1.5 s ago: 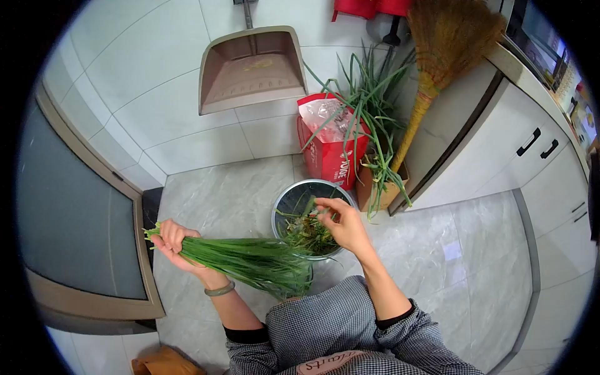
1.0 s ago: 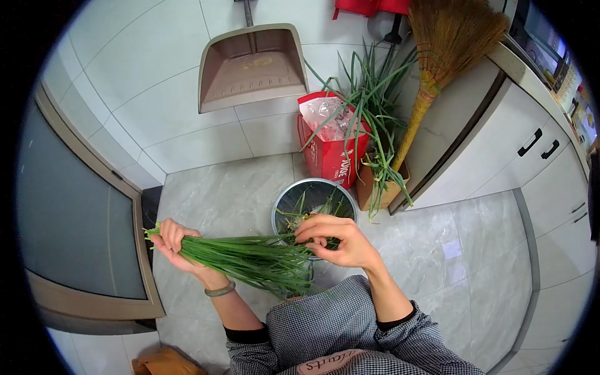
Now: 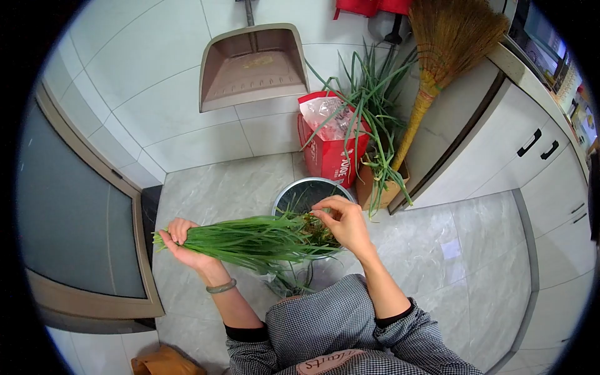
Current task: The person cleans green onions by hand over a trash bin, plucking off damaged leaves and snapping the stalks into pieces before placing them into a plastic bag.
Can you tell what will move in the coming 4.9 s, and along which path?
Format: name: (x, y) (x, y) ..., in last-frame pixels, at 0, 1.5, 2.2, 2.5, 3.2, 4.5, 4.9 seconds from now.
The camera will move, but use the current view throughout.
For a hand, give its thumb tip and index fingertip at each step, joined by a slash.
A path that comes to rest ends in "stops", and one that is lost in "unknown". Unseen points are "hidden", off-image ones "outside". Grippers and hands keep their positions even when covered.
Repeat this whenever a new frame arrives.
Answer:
bunch of green onions: (239, 239) (239, 247) (238, 250) stops
right hand: (322, 215)/(317, 207) (307, 242)/(307, 239) (324, 208)/(322, 203) (323, 210)/(325, 206) (308, 255)/(303, 245) (317, 213)/(318, 207) (315, 233)/(315, 226)

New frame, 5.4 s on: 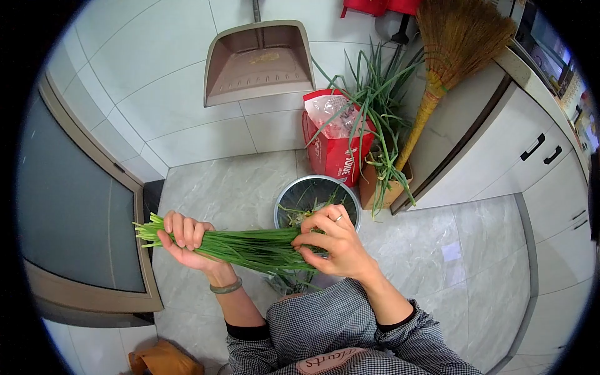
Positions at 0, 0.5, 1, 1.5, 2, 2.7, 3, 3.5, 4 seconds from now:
bunch of green onions: (234, 247) (234, 247) (241, 240) (238, 262) (238, 262) (238, 261) (238, 261) (237, 254) (225, 242)
left hand: (159, 231)/(172, 237) (157, 231)/(171, 240) (161, 229)/(174, 238) (174, 223)/(183, 228) (173, 227)/(182, 227) (166, 231)/(176, 231) (165, 231)/(175, 231) (170, 229)/(179, 229) (189, 223)/(192, 228)
right hand: (305, 250)/(302, 243) (333, 205)/(334, 200) (322, 212)/(319, 201) (317, 214)/(313, 208) (319, 212)/(312, 209) (316, 263)/(307, 257) (316, 267)/(308, 262) (326, 212)/(322, 213) (320, 215)/(320, 192)

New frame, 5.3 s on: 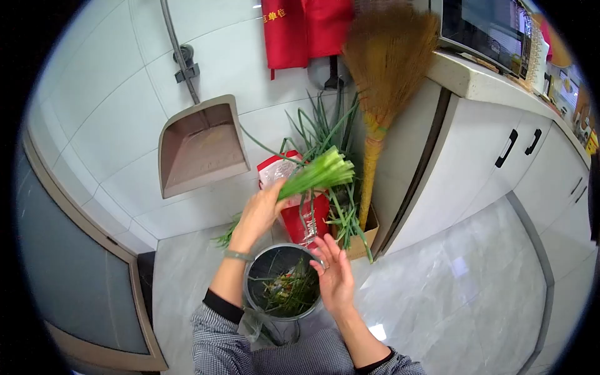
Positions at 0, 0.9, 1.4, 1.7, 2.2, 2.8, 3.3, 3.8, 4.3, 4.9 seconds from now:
single green onion stalk: hidden hidden hidden hidden (271, 354) (271, 354) (287, 352) (221, 319) (232, 299) (239, 297)
left hand: (286, 201)/(284, 183) (292, 229)/(290, 215) (282, 297)/(281, 291) (278, 312)/(276, 288) (257, 348)/(259, 345) (265, 327)/(264, 325) (302, 346)/(299, 336) (232, 305)/(244, 306) (237, 286)/(231, 292) (242, 296)/(213, 276)
right hand: (345, 251)/(329, 236) (338, 260)/(311, 241) (292, 291)/(256, 287) (310, 282)/(259, 297) (272, 358)/(266, 358) (298, 327)/(303, 325) (304, 339)/(306, 338) (273, 337)/(251, 329) (261, 272)/(260, 268) (271, 288)/(268, 277)

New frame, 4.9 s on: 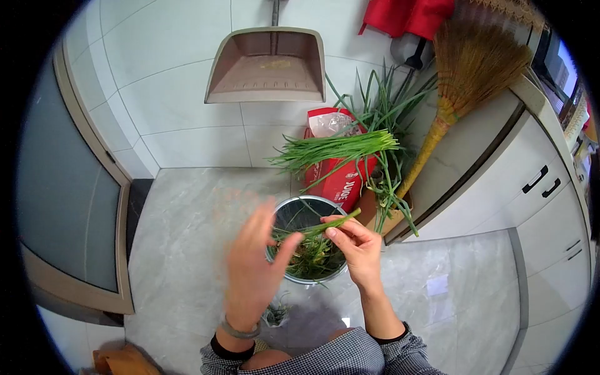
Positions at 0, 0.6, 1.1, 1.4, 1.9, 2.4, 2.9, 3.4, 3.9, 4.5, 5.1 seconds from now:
single green onion stalk: (314, 230) (257, 219) (251, 215) (247, 214) (256, 214) (253, 211) (254, 210) (249, 213) (249, 217) (249, 216) (194, 248)
left hand: (292, 235)/(265, 198) (220, 205)/(227, 194) (188, 209)/(196, 197) (180, 212)/(188, 199) (190, 215)/(198, 201) (184, 215)/(193, 201) (175, 217)/(182, 203) (177, 217)/(185, 203) (179, 217)/(186, 204) (186, 216)/(191, 202) (209, 244)/(206, 238)
right hand: (328, 234)/(326, 219) (316, 240)/(315, 231) (355, 235)/(347, 234) (348, 253)/(337, 257) (296, 238)/(289, 229) (300, 247)/(290, 239) (349, 230)/(336, 224) (327, 243)/(318, 242) (320, 237)/(313, 232) (336, 232)/(327, 224) (318, 247)/(312, 228)

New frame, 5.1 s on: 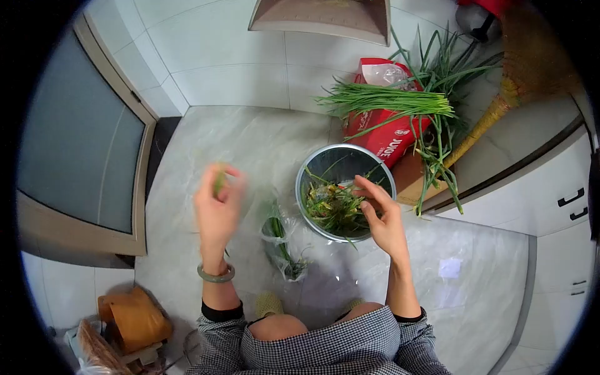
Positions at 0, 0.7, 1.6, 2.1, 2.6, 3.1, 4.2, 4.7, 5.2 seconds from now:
single green onion stalk: (219, 186) (221, 218) (251, 219) (202, 232) (222, 230) (235, 252) (223, 231) (224, 243) (232, 248)
clear plastic bag: (280, 239) (273, 235) (244, 219) (278, 223) (275, 226) (264, 241) (247, 246) (253, 248) (265, 249)
left hand: (238, 183)/(235, 176) (258, 228)/(263, 221) (275, 225)/(281, 215) (218, 223)/(219, 208) (228, 196)/(233, 192) (230, 221)/(233, 219) (236, 218)/(236, 212) (233, 232)/(227, 225) (240, 243)/(235, 239)
right hand: (361, 203)/(359, 179) (303, 270)/(286, 263) (249, 228)/(252, 220) (258, 223)/(260, 203) (246, 242)/(247, 217) (258, 240)/(263, 220) (268, 248)/(269, 240) (274, 238)/(273, 231) (268, 237)/(268, 230)

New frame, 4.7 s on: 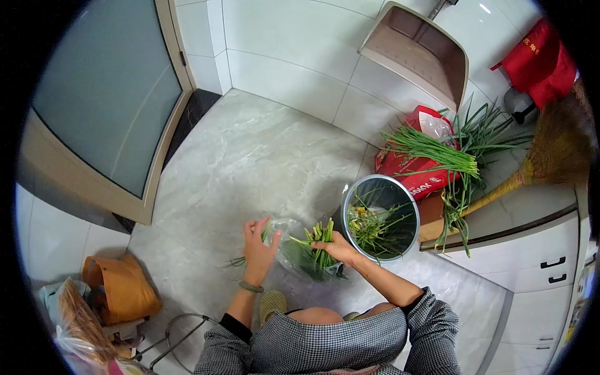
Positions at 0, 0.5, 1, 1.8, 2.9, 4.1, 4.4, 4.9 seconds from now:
single green onion stalk: (261, 239) (259, 244) (249, 236) (442, 167) (392, 159) (424, 178) (424, 181) (410, 172)
bunch of green onions: (321, 250) (322, 251) (376, 211) (446, 199) (453, 211) (444, 215) (442, 216) (455, 222)
clear plastic bag: (300, 251) (300, 253) (320, 238) stops
left hand: (273, 231)/(269, 222) (269, 241)/(264, 235) (262, 224)/(244, 210) (465, 170)/(459, 165) (419, 152)/(412, 147) (446, 185)/(443, 181) (444, 188)/(444, 182) (429, 174)/(428, 172)
right hand: (312, 245)/(309, 237) (315, 244)/(312, 237) (419, 186)/(401, 174) (481, 176)/(472, 166) (468, 184)/(467, 181) (459, 190)/(458, 190) (455, 194)/(454, 197) (475, 196)/(470, 196)

